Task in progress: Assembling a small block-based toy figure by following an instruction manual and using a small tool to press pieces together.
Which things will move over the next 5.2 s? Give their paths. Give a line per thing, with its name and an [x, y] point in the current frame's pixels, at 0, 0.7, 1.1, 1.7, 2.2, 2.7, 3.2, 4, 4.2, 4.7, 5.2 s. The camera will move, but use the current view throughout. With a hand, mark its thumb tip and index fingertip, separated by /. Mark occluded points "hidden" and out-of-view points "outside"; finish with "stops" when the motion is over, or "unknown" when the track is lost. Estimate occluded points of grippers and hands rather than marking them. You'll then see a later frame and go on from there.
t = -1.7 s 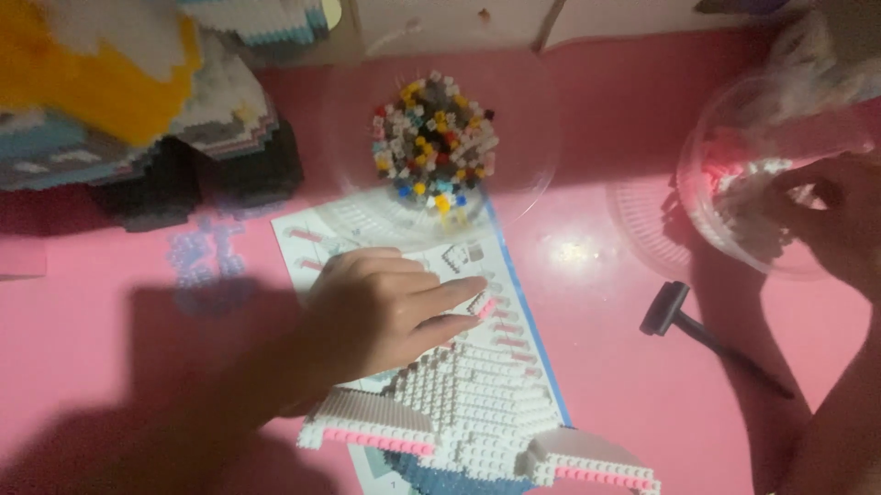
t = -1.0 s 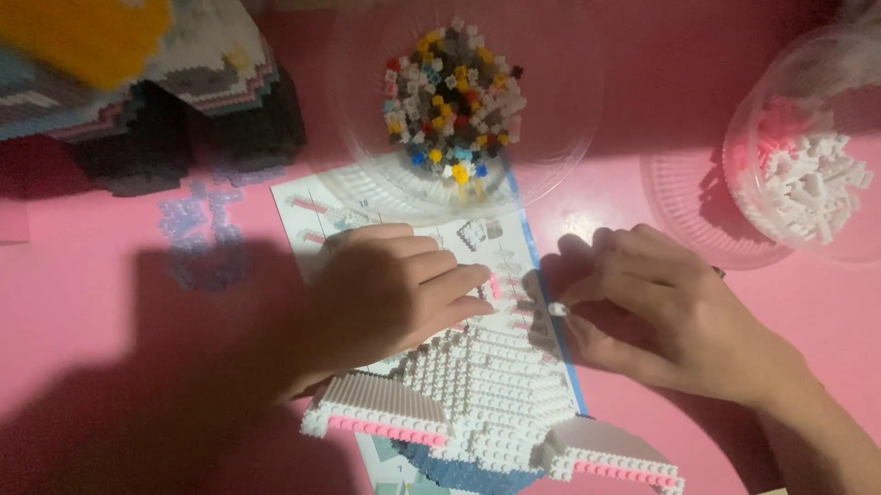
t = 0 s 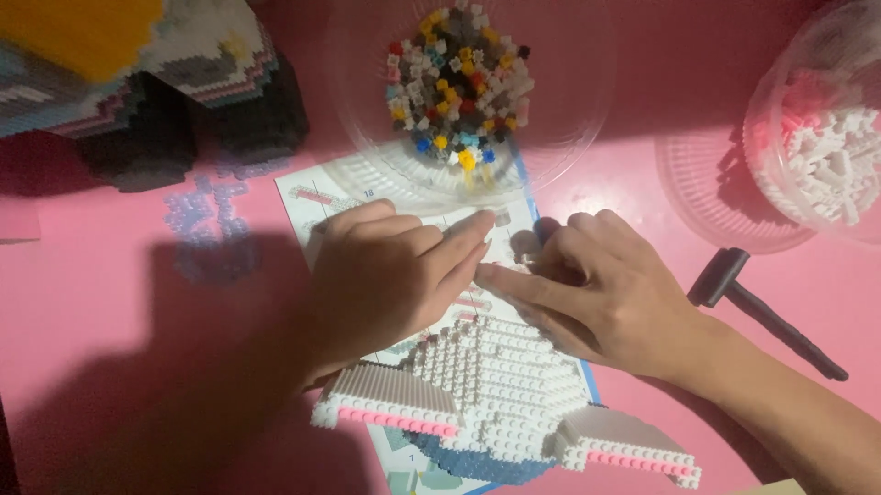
white and pink block cluster: [504, 267] [520, 256] [522, 258] [531, 258] [532, 264] [532, 263] [529, 261] [527, 260] [525, 261] [521, 261] [512, 261]
flat white block piece: [480, 236] [482, 257] [480, 252] [484, 268] [485, 269] [490, 271] [494, 271] [495, 273] [497, 274] stops
left hand: [480, 246]/[490, 213] [477, 263]/[485, 253] [484, 268]/[475, 253] [471, 280]/[496, 248] [485, 284]/[484, 253] [490, 286]/[489, 256] [486, 283]/[498, 259] [487, 284]/[493, 265] [486, 282]/[488, 273] [487, 279]/[487, 266] [487, 283]/[499, 260]
right hand: [513, 300]/[491, 270] [534, 292]/[519, 241] [540, 280]/[522, 243] [535, 292]/[525, 246] [540, 285]/[529, 243] [539, 284]/[528, 245] [535, 282]/[527, 243] [531, 289]/[525, 243] [532, 284]/[522, 245] [531, 282]/[525, 244] [519, 277]/[514, 242]

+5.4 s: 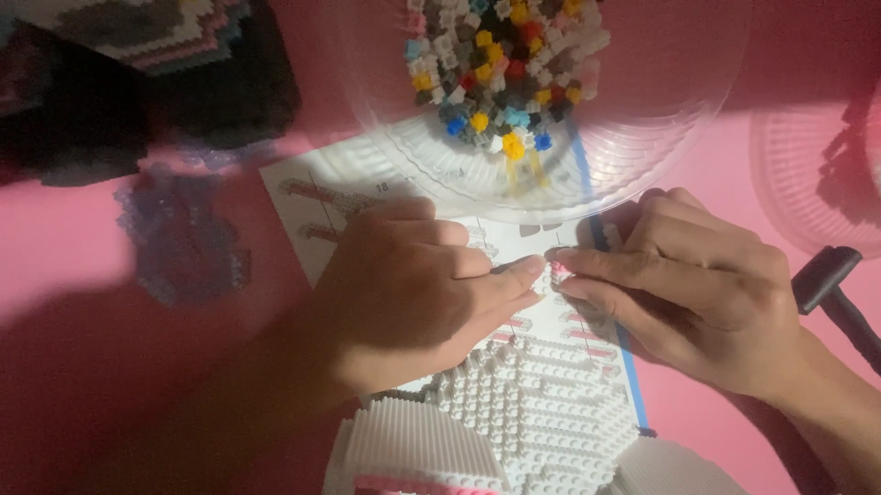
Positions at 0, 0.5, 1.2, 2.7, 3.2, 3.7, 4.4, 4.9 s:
left hand: [525, 290]/[540, 272] [522, 296]/[537, 273] [525, 288]/[534, 271] [529, 268]/[482, 297] [525, 275]/[512, 285] [529, 286]/[516, 289] [529, 289]/[547, 266] [523, 271]/[543, 262]
right hand: [567, 298]/[563, 256] [566, 292]/[566, 254] [566, 292]/[564, 257] [570, 282]/[565, 254] [568, 303]/[563, 282] [664, 290]/[631, 238] [600, 318]/[626, 238] [624, 307]/[640, 274]

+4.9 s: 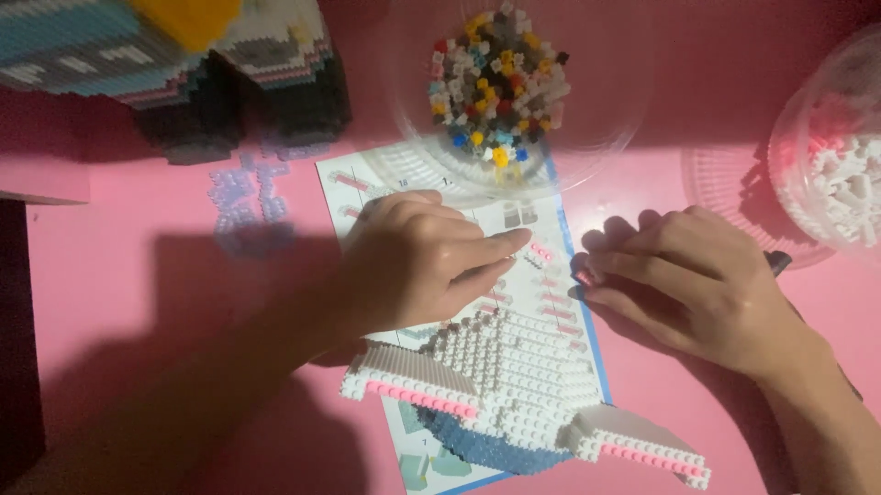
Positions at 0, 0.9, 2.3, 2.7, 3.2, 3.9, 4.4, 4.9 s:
white and pink block cluster: [537, 256] [520, 256] [497, 231] stops
small pink and white block piece: [584, 276] hidden [530, 278] [535, 287] [534, 281] [544, 282] [546, 280] [530, 280]
left hand: [508, 254]/[523, 246] [522, 271]/[518, 229] [527, 285]/[526, 274] [524, 271]/[502, 279] [520, 270]/[482, 285] [509, 272]/[517, 270] [517, 290]/[511, 277] [515, 289]/[503, 294]
right hand: [588, 291]/[598, 261] [584, 288]/[587, 271] [546, 286]/[536, 262] [542, 312]/[540, 285] [537, 303]/[547, 285] [549, 306]/[539, 266] [550, 313]/[542, 261] [547, 300]/[537, 258]

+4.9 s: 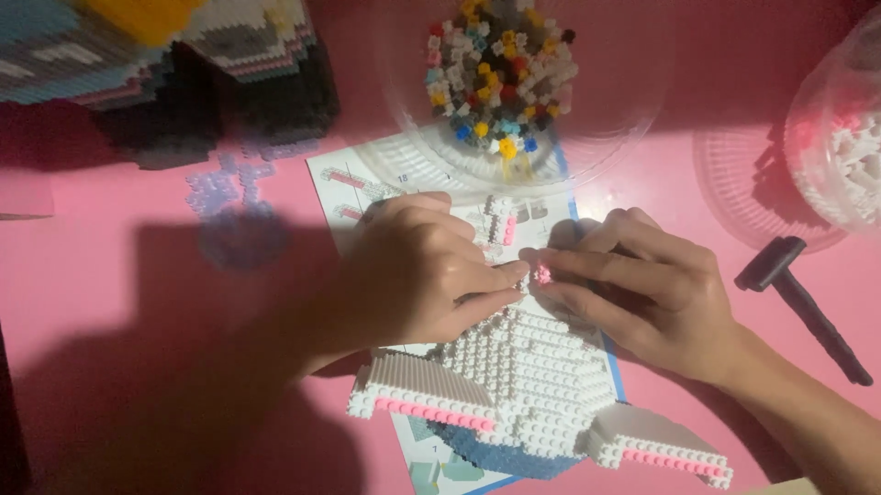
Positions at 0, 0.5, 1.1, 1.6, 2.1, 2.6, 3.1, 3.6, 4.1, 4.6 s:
black toy hammer: [805, 305] [805, 305] [805, 305] [805, 305] [805, 305] [805, 305] [805, 305] [805, 305] [809, 307] [622, 282]
left hand: [525, 285]/[512, 290] [525, 279]/[494, 298] [525, 281]/[500, 291] [524, 275]/[503, 289] [522, 276]/[502, 288] [522, 274]/[504, 289] [514, 271]/[468, 295] [489, 269]/[441, 309] [522, 283]/[486, 303] [521, 284]/[504, 294]
right hand: [558, 296]/[547, 252] [545, 304]/[538, 253] [544, 310]/[539, 259] [543, 309]/[539, 260] [542, 309]/[536, 257] [541, 308]/[535, 257] [542, 315]/[534, 265] [553, 317]/[536, 281] [804, 338]/[829, 323] [698, 317]/[692, 293]

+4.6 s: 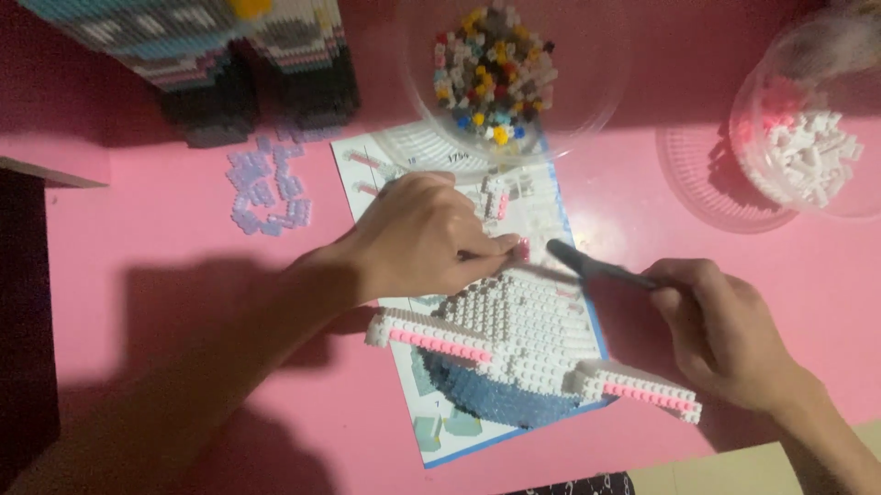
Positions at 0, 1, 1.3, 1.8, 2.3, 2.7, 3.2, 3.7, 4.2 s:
black toy hammer: [606, 269] [611, 255] [678, 219] [711, 225] stops
white and pink block cluster: [496, 199] [496, 199] [496, 199] [502, 200] [500, 196] [505, 199] [514, 196] [518, 216] [518, 230]
small pink and white block piece: [522, 249] [524, 244] [522, 254] [531, 245] [545, 243] [546, 237] stops
left hand: [516, 254]/[501, 268] [523, 254]/[499, 267] [515, 257]/[509, 259] [499, 196]/[502, 194] [479, 195]/[507, 178] [512, 211]/[515, 184] [485, 210]/[521, 179] [515, 215]/[494, 212] [512, 234]/[513, 208]
right hand: [672, 295]/[666, 274] [607, 276]/[626, 286] [746, 246]/[721, 235] [560, 271]/[570, 229] [548, 259]/[552, 233] [550, 257]/[551, 228] [563, 260]/[569, 215] [550, 254]/[555, 227] [548, 256]/[548, 220]

